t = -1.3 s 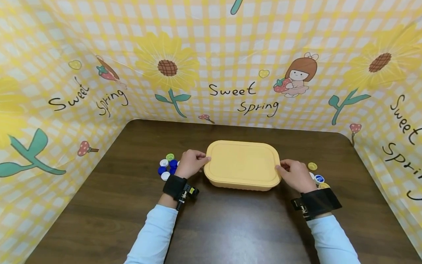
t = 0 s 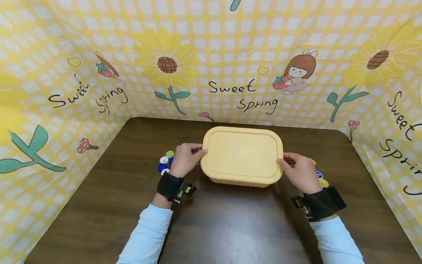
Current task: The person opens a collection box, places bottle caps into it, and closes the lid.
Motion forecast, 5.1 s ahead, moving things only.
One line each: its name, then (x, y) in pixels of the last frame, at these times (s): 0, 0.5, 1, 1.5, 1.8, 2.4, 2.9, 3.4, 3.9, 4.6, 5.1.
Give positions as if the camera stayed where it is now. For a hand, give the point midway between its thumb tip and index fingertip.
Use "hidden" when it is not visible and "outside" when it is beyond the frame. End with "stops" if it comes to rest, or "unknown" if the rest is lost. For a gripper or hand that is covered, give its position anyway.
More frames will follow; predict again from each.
yellow plastic box lid: (242, 154) (246, 160) (248, 186) (244, 205) (242, 214) (240, 218) stops
left hand: (200, 148) (196, 156) (191, 184) (190, 194) (191, 201) (193, 210) (191, 201) (195, 154) (201, 154) stops
right hand: (272, 156) (281, 167) (287, 194) (281, 211) (278, 216) (275, 219) (275, 208) (278, 166) (268, 164) (289, 158) (318, 187)

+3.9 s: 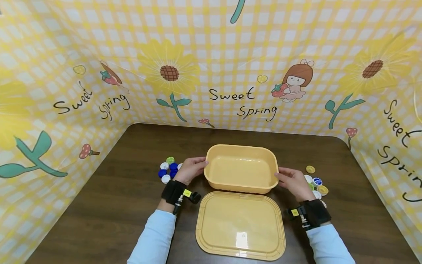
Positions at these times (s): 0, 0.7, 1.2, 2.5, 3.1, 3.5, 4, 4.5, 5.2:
white bottle cap: (320, 203) (320, 203) (320, 203) (321, 188) (268, 146) (233, 148) (217, 158) stops
right hand: (268, 169) (289, 163) (318, 193) (312, 189) (259, 148) (225, 150) (214, 158) (211, 160) (220, 152)

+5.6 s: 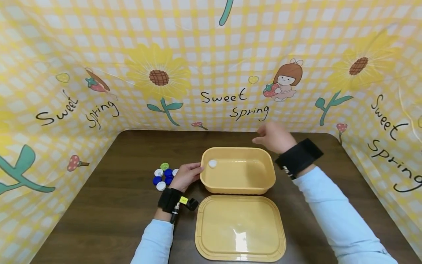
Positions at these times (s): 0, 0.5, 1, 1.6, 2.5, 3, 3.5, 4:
yellow bottle cap: (318, 186) (318, 186) (318, 186) (318, 184) (318, 174) (286, 152) (245, 149) (219, 160)
right hand: (248, 137) (298, 149) (312, 176) (308, 184) (308, 174) (275, 152) (236, 154) (216, 162)

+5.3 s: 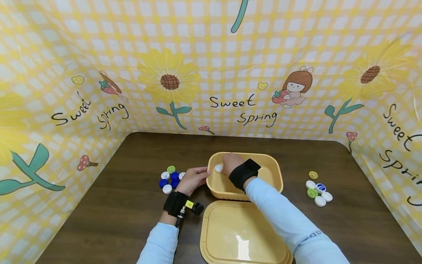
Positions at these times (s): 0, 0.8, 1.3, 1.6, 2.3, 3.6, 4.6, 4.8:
white bottle cap: (327, 197) (327, 197) (327, 197) (327, 197) (327, 197) (329, 194) (303, 165) (291, 159)
right hand: (219, 168) (229, 164) (272, 153) (302, 162) (321, 191) (319, 196) (293, 167) (282, 162)

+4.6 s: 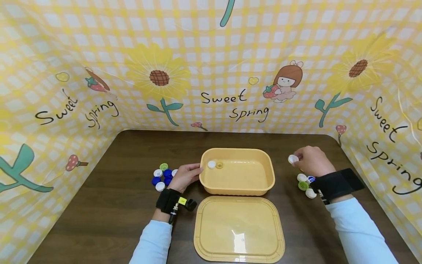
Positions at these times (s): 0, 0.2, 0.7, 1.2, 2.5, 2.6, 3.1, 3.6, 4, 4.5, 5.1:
white bottle cap: (293, 159) (282, 154) (246, 152) (228, 160) (225, 165) stops
right hand: (285, 161) (274, 157) (239, 155) (224, 163) (220, 163) (220, 164) (221, 164) (225, 162) (239, 151) (270, 152) (297, 181)

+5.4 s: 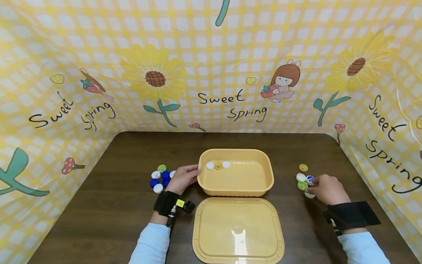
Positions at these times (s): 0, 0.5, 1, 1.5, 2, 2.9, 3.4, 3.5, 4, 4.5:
white bottle cap: (309, 194) (309, 192) (309, 192) (309, 192) (308, 180) (264, 152) (243, 153) (240, 155) (232, 163) (232, 166)
right hand: (300, 187) (301, 195) (299, 195) (300, 195) (298, 183) (254, 155) (237, 158) (235, 159) (230, 162) (227, 164)

